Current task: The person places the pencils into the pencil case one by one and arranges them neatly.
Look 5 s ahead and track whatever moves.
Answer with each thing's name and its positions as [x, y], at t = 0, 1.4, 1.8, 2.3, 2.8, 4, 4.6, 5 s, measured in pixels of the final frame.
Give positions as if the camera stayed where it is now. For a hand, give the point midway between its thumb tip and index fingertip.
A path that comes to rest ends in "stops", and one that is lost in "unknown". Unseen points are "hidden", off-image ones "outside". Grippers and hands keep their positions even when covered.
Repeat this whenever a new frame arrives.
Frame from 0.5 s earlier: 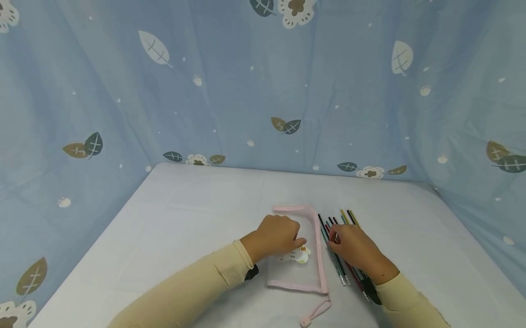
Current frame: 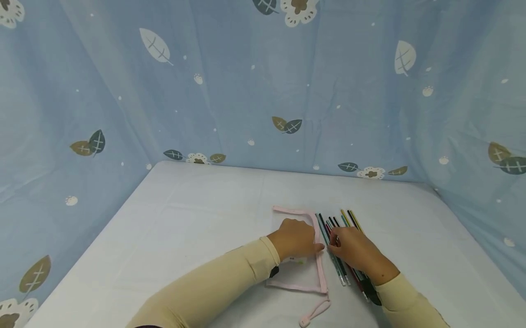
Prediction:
teal pencil: [330, 251] [328, 253] [330, 247] [326, 222] [317, 212] [306, 234] [303, 242] [302, 247]
left hand: [312, 252] [302, 247] [299, 242] [295, 250] [293, 249] [297, 246] [296, 244] [290, 242]
right hand: [329, 251] [327, 256] [332, 251] [327, 230] [315, 214] [308, 215] [303, 221] [301, 224]

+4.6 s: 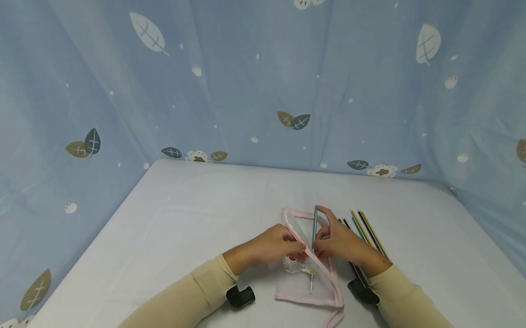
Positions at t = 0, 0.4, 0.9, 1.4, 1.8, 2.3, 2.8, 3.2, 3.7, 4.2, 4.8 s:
left hand: [306, 252] [300, 249] [297, 237] [298, 239] [298, 240] [298, 243] [295, 246] stops
right hand: [312, 225] [310, 228] [309, 230] [306, 230] [308, 229] [323, 224] [331, 224] [331, 228] [328, 229] [332, 221] [332, 214]

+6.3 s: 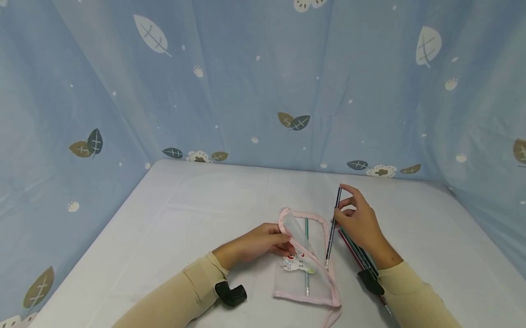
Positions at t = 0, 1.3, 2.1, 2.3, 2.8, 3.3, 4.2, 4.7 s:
black striped pencil: [333, 229] [319, 250] [315, 253] [314, 253] stops
right hand: [338, 197] [316, 219] [313, 223] [312, 224] [309, 227] [307, 228] [309, 225] [324, 217]

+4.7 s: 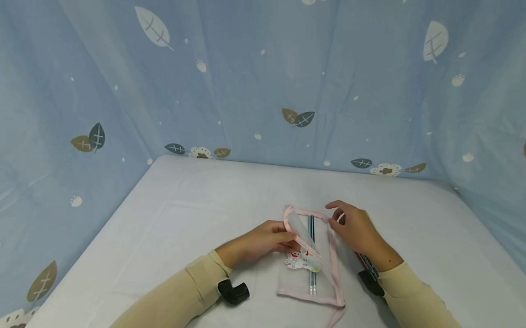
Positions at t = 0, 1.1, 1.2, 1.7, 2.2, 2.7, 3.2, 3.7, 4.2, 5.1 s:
red pencil: [364, 266] [364, 266] [364, 266] [365, 269] [365, 269] [360, 265] [355, 263] [352, 253] [346, 238] [341, 233]
right hand: [327, 216] [342, 231] [342, 232] [341, 236] [342, 234] [338, 233] [332, 226] [337, 214] [347, 203] [348, 199]

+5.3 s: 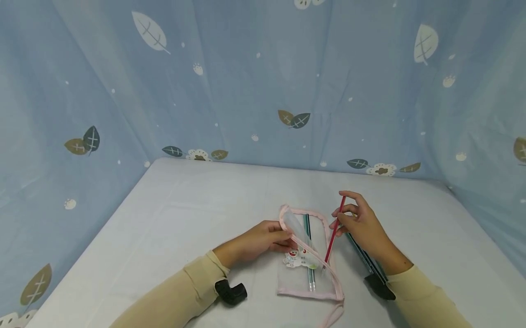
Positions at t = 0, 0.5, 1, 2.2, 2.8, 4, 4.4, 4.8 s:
red pencil: [333, 236] [326, 244] [323, 245] [319, 249] [314, 252] stops
right hand: [338, 203] [327, 212] [322, 217] [312, 242] [312, 243] [337, 226] stops

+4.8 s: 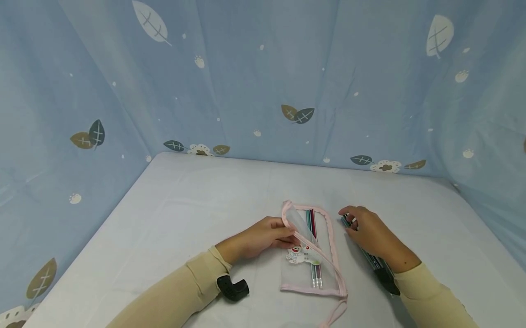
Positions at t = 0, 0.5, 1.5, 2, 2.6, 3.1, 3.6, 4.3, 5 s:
teal pencil: [368, 258] [367, 258] [360, 251] [359, 241] [357, 228] [354, 224] [350, 222] [340, 229] [333, 235]
right hand: [342, 225] [340, 227] [340, 217] [340, 214] [345, 202] [352, 193] [357, 187] [345, 195] [335, 204]

